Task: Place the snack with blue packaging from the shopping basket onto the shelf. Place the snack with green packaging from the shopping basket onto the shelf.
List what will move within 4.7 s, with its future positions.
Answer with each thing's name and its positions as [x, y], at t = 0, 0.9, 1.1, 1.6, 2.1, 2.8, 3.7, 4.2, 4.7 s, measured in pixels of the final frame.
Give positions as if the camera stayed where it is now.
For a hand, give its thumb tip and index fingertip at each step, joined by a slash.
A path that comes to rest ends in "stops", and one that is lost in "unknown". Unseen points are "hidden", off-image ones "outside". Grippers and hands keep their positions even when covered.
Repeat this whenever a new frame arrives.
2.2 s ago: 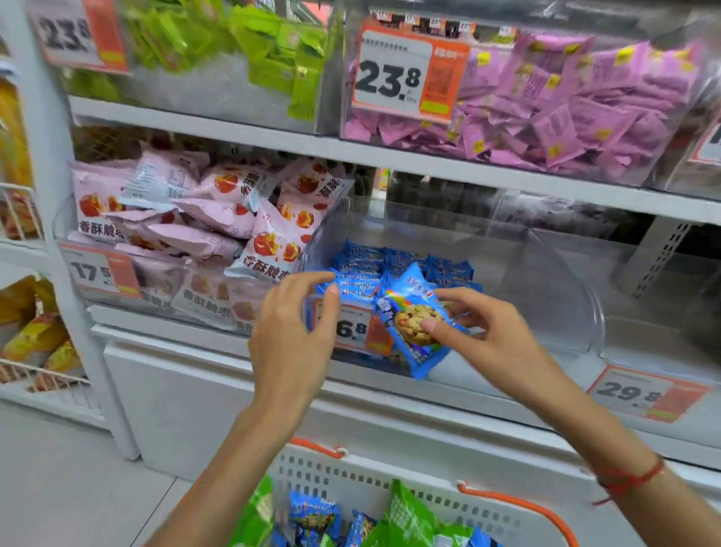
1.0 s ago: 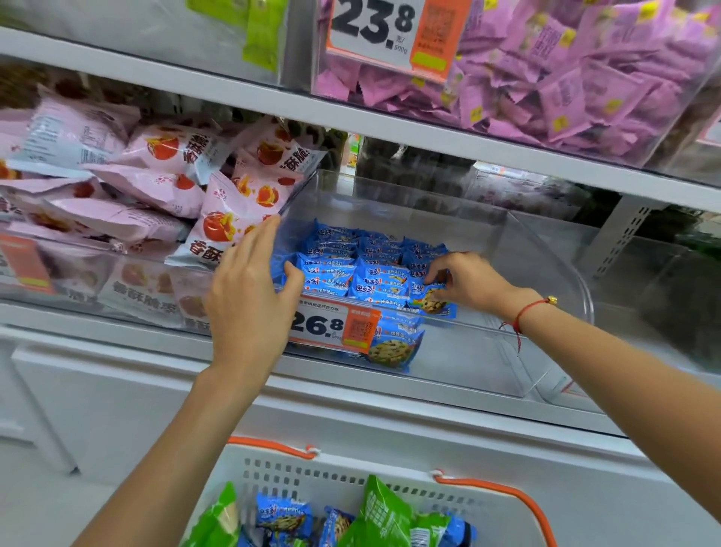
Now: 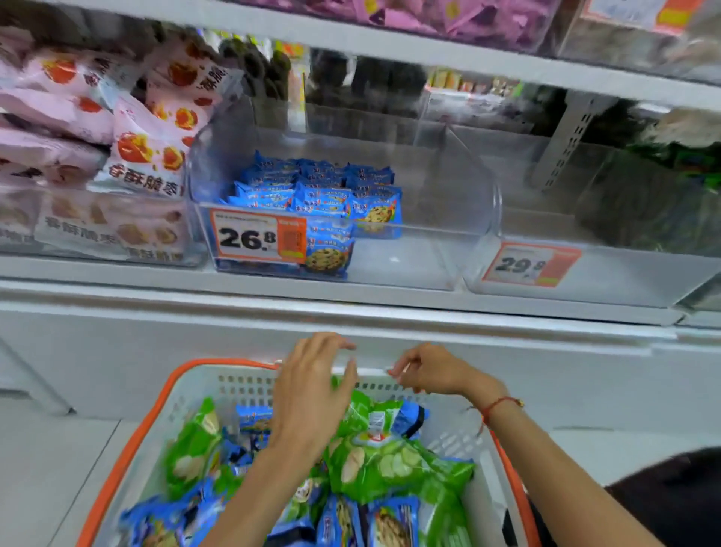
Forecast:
green Lay's chip bag: [377, 465] [382, 470] [386, 415] [430, 281] [611, 174] [483, 177] [475, 182] [482, 178] [492, 171]
left hand: [356, 354]/[357, 341] [375, 471]/[367, 424] [370, 396]/[348, 350] [417, 276]/[410, 265] [512, 151]/[486, 153] [520, 183]/[508, 158] [520, 181]/[486, 156] [515, 180]/[485, 156] [477, 220]/[486, 201]
right hand: [404, 381]/[395, 382] [384, 469]/[387, 422] [390, 426]/[386, 396] [453, 272]/[456, 248] [642, 144]/[628, 172] [475, 181]/[491, 172] [472, 194]/[472, 149] [487, 198]/[485, 147] [519, 224]/[522, 211]

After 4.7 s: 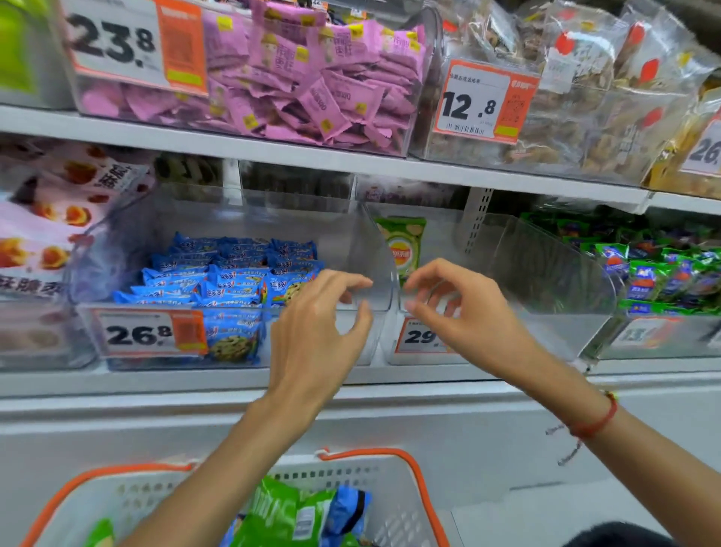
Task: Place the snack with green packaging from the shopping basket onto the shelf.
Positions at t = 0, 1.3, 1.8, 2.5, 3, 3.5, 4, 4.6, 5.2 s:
green Lay's chip bag: [282, 515] [276, 511] outside [298, 389] [463, 270] [426, 258] [406, 264] [410, 265] [412, 257]
left hand: [365, 303]/[372, 286] [264, 490]/[267, 499] [260, 528]/[255, 520] [288, 399]/[286, 384] [380, 271]/[372, 262] [413, 280]/[390, 241] [411, 279]/[391, 239] [412, 278]/[389, 240] [354, 293]/[357, 273]
right hand: [406, 304]/[406, 293] [299, 525]/[301, 479] [322, 508]/[314, 495] [320, 388]/[351, 286] [464, 272]/[479, 238] [422, 267]/[427, 228] [398, 272]/[399, 239] [405, 273]/[400, 224] [382, 325]/[382, 306]

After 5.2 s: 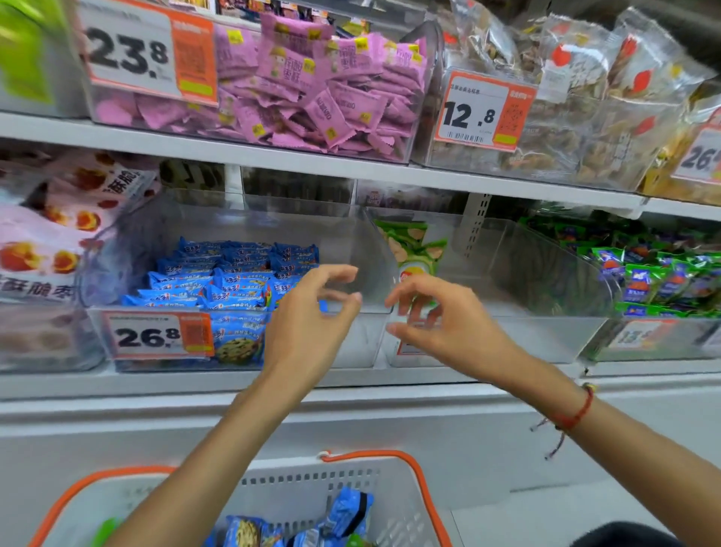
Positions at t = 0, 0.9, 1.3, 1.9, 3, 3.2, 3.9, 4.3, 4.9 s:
green Lay's chip bag: hidden outside [292, 512] [331, 365] [418, 284] [417, 284] [417, 288] [423, 284] [426, 281]
left hand: [359, 296]/[361, 277] outside [294, 530]/[272, 490] [300, 382]/[297, 378] [409, 283]/[391, 249] [410, 283]/[391, 249] [408, 280]/[389, 247] [408, 281]/[388, 252] [279, 449]/[284, 447]
right hand: [386, 327]/[386, 309] outside [307, 453]/[317, 488] [342, 375]/[345, 303] [410, 290]/[407, 248] [410, 289]/[408, 248] [406, 292]/[398, 248] [420, 278]/[414, 237] [338, 453]/[330, 448]

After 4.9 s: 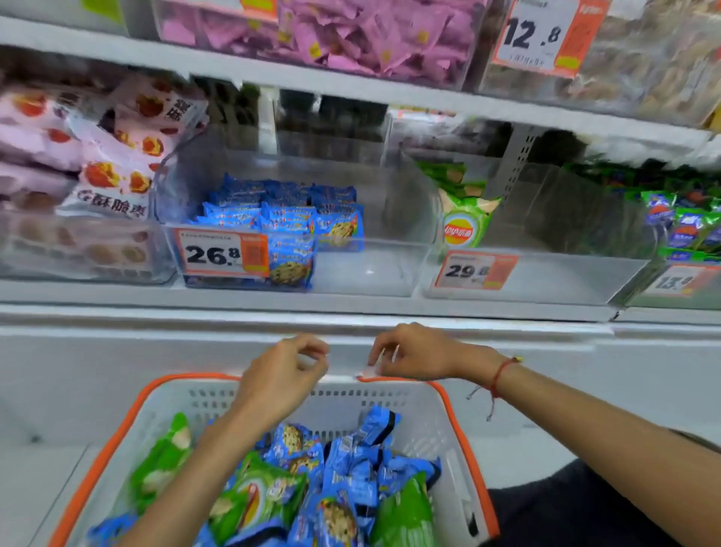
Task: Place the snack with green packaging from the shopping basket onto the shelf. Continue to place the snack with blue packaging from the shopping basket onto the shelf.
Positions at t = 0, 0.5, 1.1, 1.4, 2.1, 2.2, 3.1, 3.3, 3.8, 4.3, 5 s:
blue cookie packet: [336, 521] [332, 528] [324, 413] [310, 394] [316, 268] [321, 255] [330, 223] [328, 229] [328, 229] [328, 231] [335, 233]
left hand: [327, 360]/[333, 357] [302, 494]/[302, 465] [322, 397]/[326, 389] [309, 375]/[317, 364] [300, 275]/[300, 263] [303, 260]/[304, 250] [196, 205]/[164, 160] [198, 207]/[164, 164] [198, 206]/[162, 162] [198, 208]/[171, 171] [262, 318]/[264, 314]
right hand: [377, 368]/[370, 365] [358, 522]/[324, 472] [336, 396]/[304, 411] [319, 369]/[310, 384] [330, 267]/[339, 221] [328, 254]/[329, 209] [337, 238]/[335, 216] [332, 245]/[329, 225] [331, 235]/[330, 217] [331, 243]/[327, 221] [315, 337]/[306, 326]

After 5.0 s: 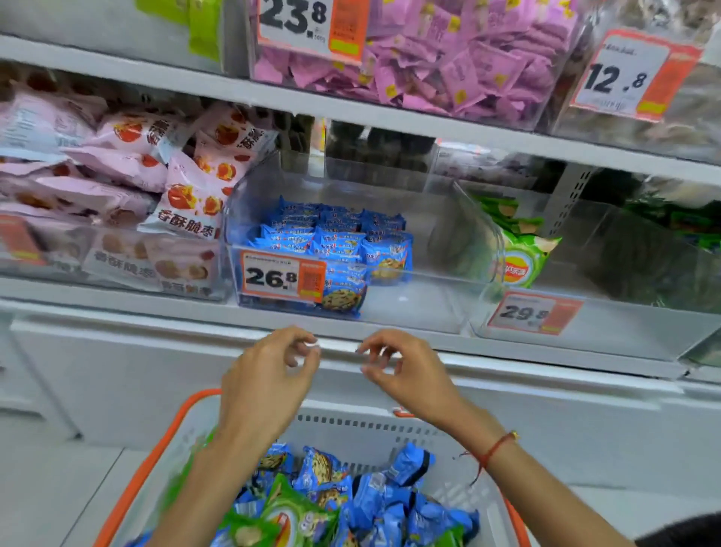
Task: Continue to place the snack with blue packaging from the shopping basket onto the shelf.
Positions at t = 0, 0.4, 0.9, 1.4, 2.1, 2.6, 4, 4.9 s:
blue cookie packet: outside outside outside [341, 401] [385, 203] [387, 250] [386, 267] [386, 267]
left hand: [316, 344]/[318, 340] [319, 516]/[320, 477] [324, 531]/[326, 485] [325, 391]/[323, 392] [266, 220]/[270, 194] [252, 230]/[231, 191] [252, 235]/[244, 195] [316, 531]/[322, 491]
right hand: [363, 367]/[356, 355] [346, 518]/[338, 490] outside/[350, 536] [351, 398]/[353, 378] [391, 224]/[395, 196] [394, 264]/[399, 244] [396, 252]/[384, 230] [352, 525]/[351, 493]

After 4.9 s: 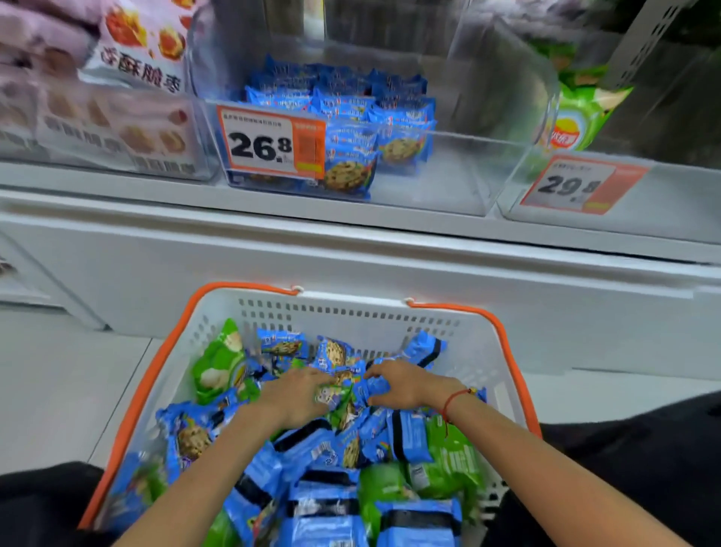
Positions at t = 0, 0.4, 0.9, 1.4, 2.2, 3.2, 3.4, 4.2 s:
blue cookie packet: hidden [360, 396] [356, 298] [348, 217] [437, 91] [402, 149] [402, 146] [407, 153]
left hand: [332, 403]/[337, 372] [325, 403]/[324, 389] [347, 288]/[344, 296] [335, 210]/[331, 204] [240, 96]/[201, 40] [249, 96]/[205, 43] [255, 108]/[211, 51] [326, 321]/[336, 307]
right hand: [366, 398]/[364, 374] [345, 408]/[359, 400] [370, 299]/[375, 286] [364, 226]/[374, 186] [438, 101]/[436, 80] [414, 132]/[391, 131] [415, 120]/[397, 126] [387, 351]/[375, 350]

